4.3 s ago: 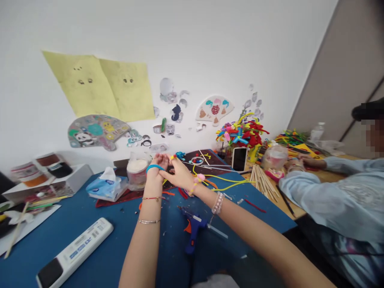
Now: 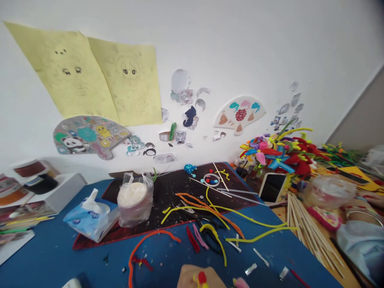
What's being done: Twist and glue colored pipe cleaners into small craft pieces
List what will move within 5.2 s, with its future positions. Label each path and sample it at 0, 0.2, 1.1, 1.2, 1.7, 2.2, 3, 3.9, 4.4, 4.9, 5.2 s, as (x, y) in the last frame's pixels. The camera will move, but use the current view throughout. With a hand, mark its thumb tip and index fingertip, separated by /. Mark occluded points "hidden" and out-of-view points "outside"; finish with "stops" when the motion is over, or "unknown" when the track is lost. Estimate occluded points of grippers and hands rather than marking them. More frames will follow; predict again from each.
blue pipe cleaner bracelet with red and white decoration: hidden hidden (184, 225) (184, 221) (210, 199) (229, 204) (232, 206) (209, 265) (191, 248) (189, 257) (184, 256)

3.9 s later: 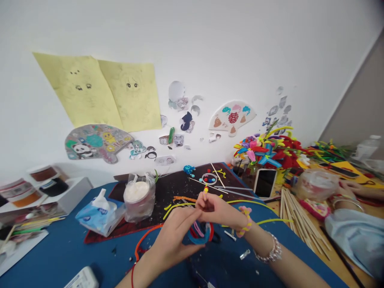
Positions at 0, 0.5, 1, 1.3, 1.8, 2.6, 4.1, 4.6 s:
blue pipe cleaner bracelet with red and white decoration: (200, 233) (186, 221) (185, 228) (182, 228) (177, 229) (168, 227) (248, 199) (248, 199)
left hand: (202, 243)/(203, 212) (191, 229)/(185, 209) (198, 244)/(182, 199) (196, 243)/(181, 201) (191, 233)/(179, 209) (189, 234)/(152, 221) (205, 207)/(206, 204) (197, 202)/(200, 194)
right hand: (198, 218)/(207, 207) (200, 228)/(205, 217) (199, 236)/(210, 218) (195, 234)/(207, 220) (191, 224)/(208, 227) (218, 217)/(230, 225) (217, 228)/(204, 218) (236, 227)/(200, 199)

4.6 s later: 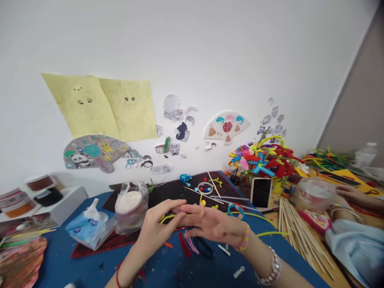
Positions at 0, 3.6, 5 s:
left hand: (182, 212)/(185, 204) (204, 237)/(205, 217) (181, 197)/(183, 197)
right hand: (214, 239)/(183, 209) (199, 268)/(201, 265) (201, 199)/(201, 202)

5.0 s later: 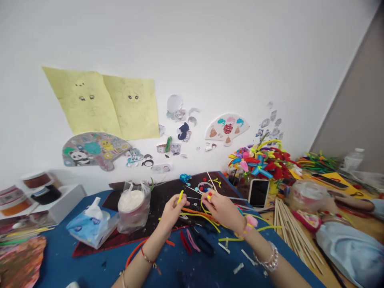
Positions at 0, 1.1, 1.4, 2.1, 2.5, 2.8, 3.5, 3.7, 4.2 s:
thin bare wire: (193, 198) (191, 200) (191, 209) (185, 211) (174, 206) (173, 219) (180, 261) (182, 273) (184, 210)
left hand: (185, 198)/(186, 197) (173, 189)/(176, 189) (177, 192)/(178, 195) (171, 190)/(172, 195) (157, 183)/(157, 183) (157, 185)/(158, 184) (173, 228)/(175, 233) (177, 246)/(181, 254) (172, 196)/(171, 187)
right hand: (205, 200)/(204, 202) (207, 206)/(200, 204) (207, 216)/(198, 214) (206, 223)/(195, 216) (208, 212)/(198, 210) (206, 230)/(191, 222) (215, 269)/(223, 268) (217, 277)/(222, 276) (207, 221)/(202, 225)

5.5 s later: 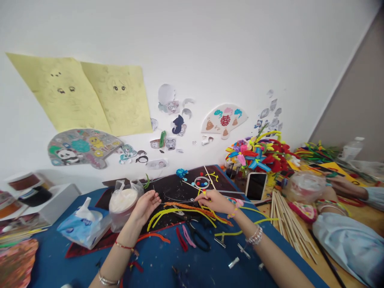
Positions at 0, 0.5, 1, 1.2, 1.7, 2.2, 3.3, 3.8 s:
thin bare wire: (177, 201) (177, 185) (181, 201) (174, 201) (173, 207) (167, 207) (154, 215) hidden
left hand: (156, 192)/(154, 193) (161, 198)/(160, 196) (161, 191)/(167, 189) (150, 188)/(154, 183) (154, 193)/(156, 181) (141, 196)/(137, 195) (123, 204)/(123, 211) (155, 203)/(162, 202)
right hand: (201, 201)/(196, 202) (202, 189)/(199, 189) (196, 200)/(190, 199) (195, 202)/(190, 202) (194, 205)/(189, 207) (191, 208)/(187, 210) (185, 219)/(177, 217) (210, 229)/(205, 232)

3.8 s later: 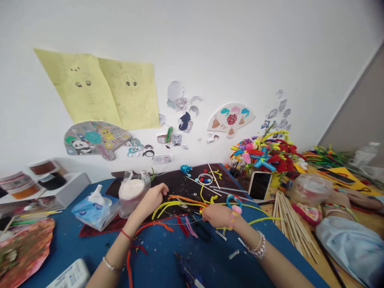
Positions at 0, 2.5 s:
left hand: (161, 193)/(168, 192) (227, 212)/(230, 212)
right hand: (212, 220)/(207, 223) (203, 194)/(205, 192)

